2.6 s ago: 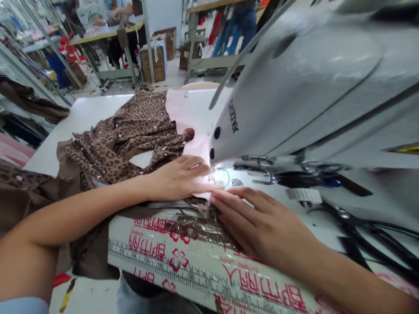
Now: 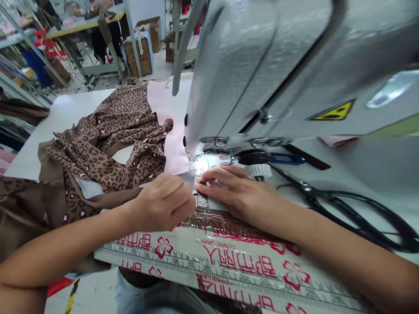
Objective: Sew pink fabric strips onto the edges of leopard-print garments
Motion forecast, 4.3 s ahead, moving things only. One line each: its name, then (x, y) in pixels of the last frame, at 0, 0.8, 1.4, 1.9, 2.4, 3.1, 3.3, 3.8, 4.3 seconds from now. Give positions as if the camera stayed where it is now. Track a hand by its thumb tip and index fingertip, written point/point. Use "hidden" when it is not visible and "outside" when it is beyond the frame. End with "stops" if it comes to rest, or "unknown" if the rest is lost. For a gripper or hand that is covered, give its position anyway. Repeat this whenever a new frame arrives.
leopard-print garment with pink strip: (118, 144) (121, 142) (117, 140) (119, 137) (116, 139) (116, 132) (117, 128) stops
left hand: (193, 197)/(190, 193) (191, 193)/(190, 189) (185, 193)/(193, 185) (186, 188)/(193, 182) (187, 188)/(195, 180) (185, 177)/(192, 170) (184, 170)/(191, 164) (183, 167)/(190, 163) (183, 166)/(190, 161)
right hand: (222, 190)/(196, 187) (218, 189)/(195, 186) (219, 182)/(194, 175) (222, 177)/(195, 171) (218, 176)/(196, 166) (219, 178)/(198, 170) (218, 178)/(194, 170) (219, 178)/(195, 169) (211, 186)/(195, 178)

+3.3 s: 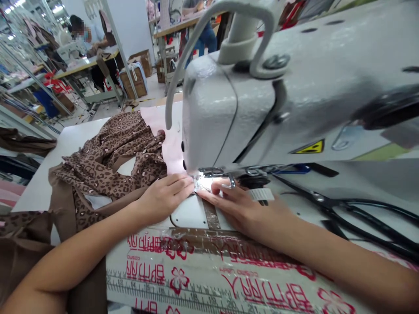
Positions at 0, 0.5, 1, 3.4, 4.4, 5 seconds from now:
leopard-print garment with pink strip: (121, 157) (119, 154) (121, 156) (137, 219) (100, 280) (96, 284)
left hand: (190, 193)/(196, 186) (188, 189)/(195, 184) (188, 188)/(195, 182) (182, 143)/(184, 135) (96, 211)/(103, 208) (90, 250)/(108, 261)
right hand: (226, 197)/(200, 191) (227, 196)/(201, 189) (220, 207)/(202, 199) outside (149, 269)/(151, 276) (112, 263)/(116, 263)

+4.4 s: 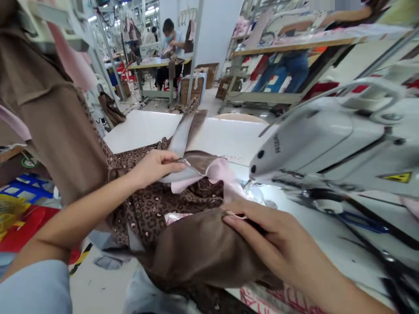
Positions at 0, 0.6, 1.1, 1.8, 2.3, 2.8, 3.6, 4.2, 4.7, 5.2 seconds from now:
leopard-print garment with pink strip: (177, 205) (172, 206) (174, 207) (173, 208) (184, 203) (179, 211) (171, 205) (171, 207) (172, 208) (178, 214)
large black scissors: (396, 275) (396, 275) (396, 275) (396, 275) (333, 264) (282, 256) (223, 215) (230, 223) (269, 235) (287, 248)
left hand: (187, 164)/(183, 166) (179, 183)/(177, 200) (178, 192)/(191, 193) (178, 199)/(184, 196) (177, 191)/(179, 188) (176, 193)/(177, 193) (173, 190)/(176, 187) (184, 191)/(185, 188) (184, 195)/(187, 193) (187, 206)/(188, 204)
right hand: (225, 209)/(219, 217) (190, 198)/(191, 201) (189, 197)/(189, 201) (187, 202)/(187, 202) unknown

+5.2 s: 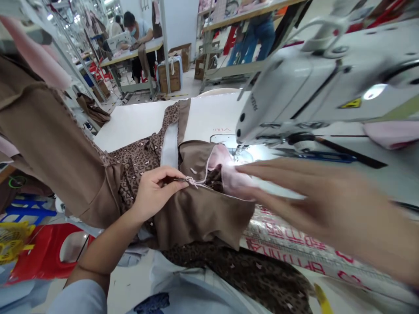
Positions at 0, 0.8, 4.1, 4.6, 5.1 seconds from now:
leopard-print garment with pink strip: (180, 192) (170, 192) hidden hidden hidden
large black scissors: (286, 194) (335, 203) stops
left hand: (186, 182)/(187, 180) (160, 172)/(161, 174) unknown
right hand: (250, 191)/(235, 175) (186, 181)/(186, 184) unknown

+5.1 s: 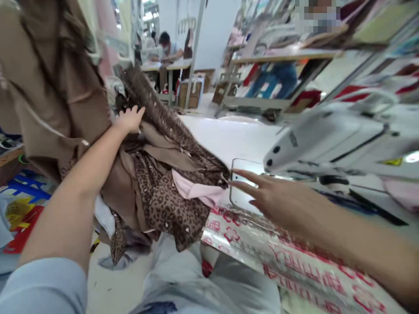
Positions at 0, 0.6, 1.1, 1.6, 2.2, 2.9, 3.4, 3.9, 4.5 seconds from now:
leopard-print garment with pink strip: (174, 179) (164, 175) (167, 175) (170, 170) (165, 164) (164, 174) (164, 143) (172, 142) (161, 139)
left hand: (146, 129)/(148, 111) (158, 139)/(160, 138) (173, 124)/(169, 131) (184, 149)/(177, 139) (153, 116)/(153, 120) (170, 167)/(166, 142) (155, 155)/(159, 144) (165, 136)/(159, 135) (145, 107)/(153, 114)

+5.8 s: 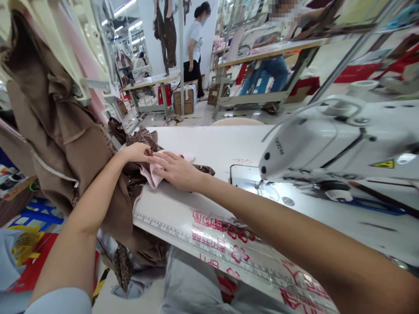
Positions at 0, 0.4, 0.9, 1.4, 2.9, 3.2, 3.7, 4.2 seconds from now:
leopard-print garment with pink strip: (151, 166) (158, 166) (168, 161) (139, 174) (163, 176) (159, 176) (151, 168) (186, 200)
left hand: (153, 163)/(149, 159) (138, 142)/(137, 139) (170, 146)/(167, 140) (124, 130)/(125, 140) (158, 202)/(158, 205) (154, 203)/(153, 204) (141, 133)/(144, 136) (255, 188)/(257, 193)
right hand: (165, 171)/(155, 170) (175, 138)/(178, 143) (169, 125)/(179, 127) (177, 168)/(174, 166) (178, 198)/(183, 201) (176, 193)/(177, 192) (165, 181)/(170, 188) (307, 253)/(291, 233)

